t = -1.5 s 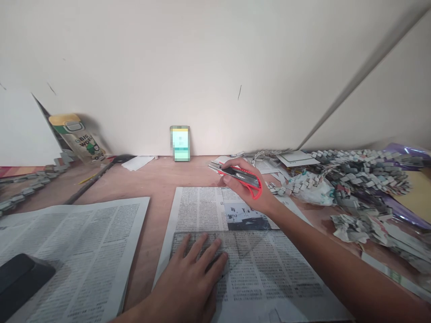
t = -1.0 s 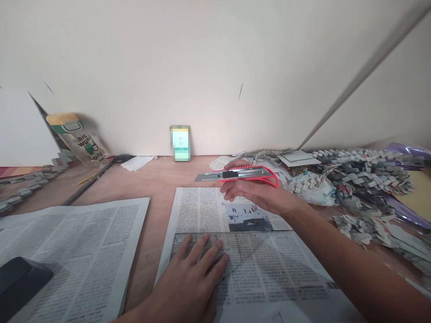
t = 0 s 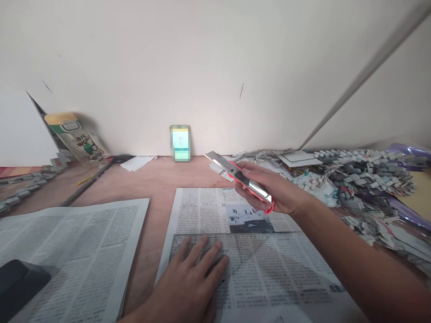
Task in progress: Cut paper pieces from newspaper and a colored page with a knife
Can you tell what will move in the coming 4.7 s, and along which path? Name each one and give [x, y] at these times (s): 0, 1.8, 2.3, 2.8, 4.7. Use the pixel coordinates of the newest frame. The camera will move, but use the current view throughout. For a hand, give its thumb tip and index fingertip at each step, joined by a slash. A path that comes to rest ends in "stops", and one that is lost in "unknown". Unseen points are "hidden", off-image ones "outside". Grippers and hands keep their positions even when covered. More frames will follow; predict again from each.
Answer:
red utility knife: [246, 182] hidden [207, 225] [205, 221] [257, 223]

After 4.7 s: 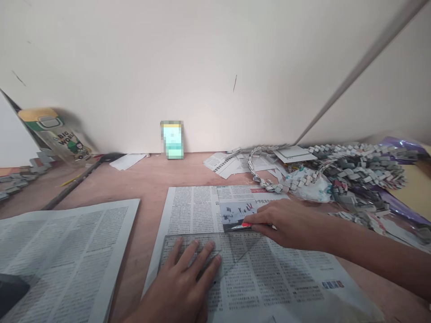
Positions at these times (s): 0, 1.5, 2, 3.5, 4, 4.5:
red utility knife: [248, 225] [276, 293] stops
large newspaper sheet: [244, 260] [229, 254] [228, 243] [222, 257] [220, 259] [219, 263]
left hand: [202, 288]/[222, 263] [191, 234]/[195, 191] [194, 177]/[202, 175] [206, 169]/[211, 175] [200, 172]/[206, 177] [201, 171]/[205, 178]
right hand: [253, 227]/[251, 231] [204, 200]/[205, 189] [211, 175]/[213, 179] [208, 169]/[216, 180] [207, 171]/[227, 185] [206, 177]/[219, 187]

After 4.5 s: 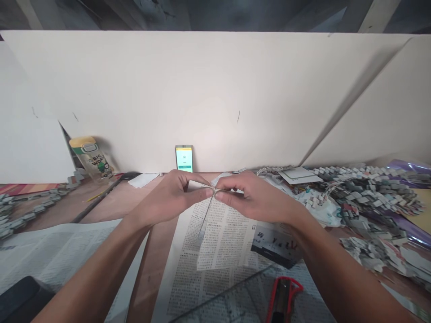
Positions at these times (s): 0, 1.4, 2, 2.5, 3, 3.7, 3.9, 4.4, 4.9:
large newspaper sheet: [230, 273] [226, 269] [227, 269] [227, 271] [227, 269] [226, 268] [226, 269] [224, 270] [239, 267]
folded newspaper cutout with colored illustration: [232, 233] [236, 224] [235, 229] [235, 230] [237, 229] [239, 230] [241, 234] [241, 220] [235, 223]
left hand: [214, 192]/[217, 197] [217, 209]/[212, 216] [219, 200]/[213, 209] [218, 200]/[209, 210] [215, 194]/[217, 201] [207, 219]/[212, 217] [207, 220]/[212, 214] [204, 236]/[215, 225] [216, 263]/[226, 235]
right hand: [218, 197]/[229, 205] [227, 211]/[241, 213] [220, 209]/[239, 211] [220, 210]/[230, 214] [224, 209]/[221, 211] [234, 221]/[235, 221] [246, 241]/[235, 246] [233, 191]/[235, 196] [216, 193]/[219, 197]

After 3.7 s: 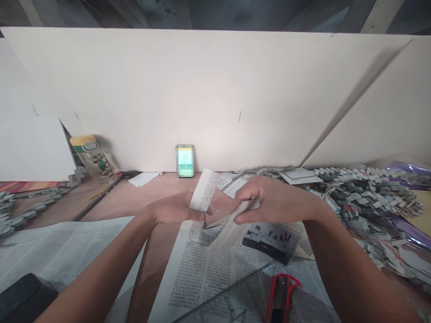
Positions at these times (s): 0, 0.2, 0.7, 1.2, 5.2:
large newspaper sheet: [228, 267] [228, 268] [225, 269] [240, 266] [240, 269]
folded newspaper cutout with colored illustration: [241, 230] [243, 234] [242, 219] [235, 222] hidden
left hand: [208, 219]/[213, 216] [208, 219]/[213, 214] [205, 235]/[216, 224] [217, 262]/[227, 234] [252, 202]/[256, 204]
right hand: [236, 221]/[237, 221] [248, 241]/[237, 245] [235, 191]/[236, 196] [217, 192]/[220, 196] unknown

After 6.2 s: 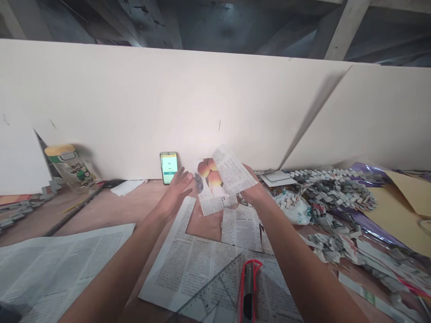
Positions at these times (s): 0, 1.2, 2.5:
folded newspaper cutout with colored illustration: hidden [191, 197] [172, 194]
left hand: [190, 175]/[187, 166] [193, 176]/[196, 173] [174, 173]/[176, 171]

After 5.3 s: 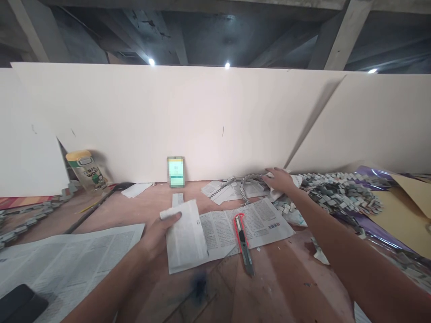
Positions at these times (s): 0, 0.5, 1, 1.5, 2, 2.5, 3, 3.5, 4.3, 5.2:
red utility knife: [242, 240] [246, 223] [262, 233] stops
clear triangular ruler: [205, 289] [205, 289] outside [212, 293] [229, 250] [229, 250] [229, 250] [229, 250] [229, 250] hidden
folded newspaper cutout with colored illustration: [185, 237] [128, 179] [166, 191] [173, 197] [196, 193] [204, 197] [214, 206] [215, 205] [204, 184] [219, 257]
left hand: [182, 212]/[186, 213] [119, 169]/[123, 165] [158, 177]/[160, 172] [162, 180]/[167, 172] [177, 183]/[184, 174] [181, 190]/[177, 178] [225, 224]/[223, 186] [227, 230]/[227, 191] [161, 175]/[167, 169] [172, 278]/[181, 248]

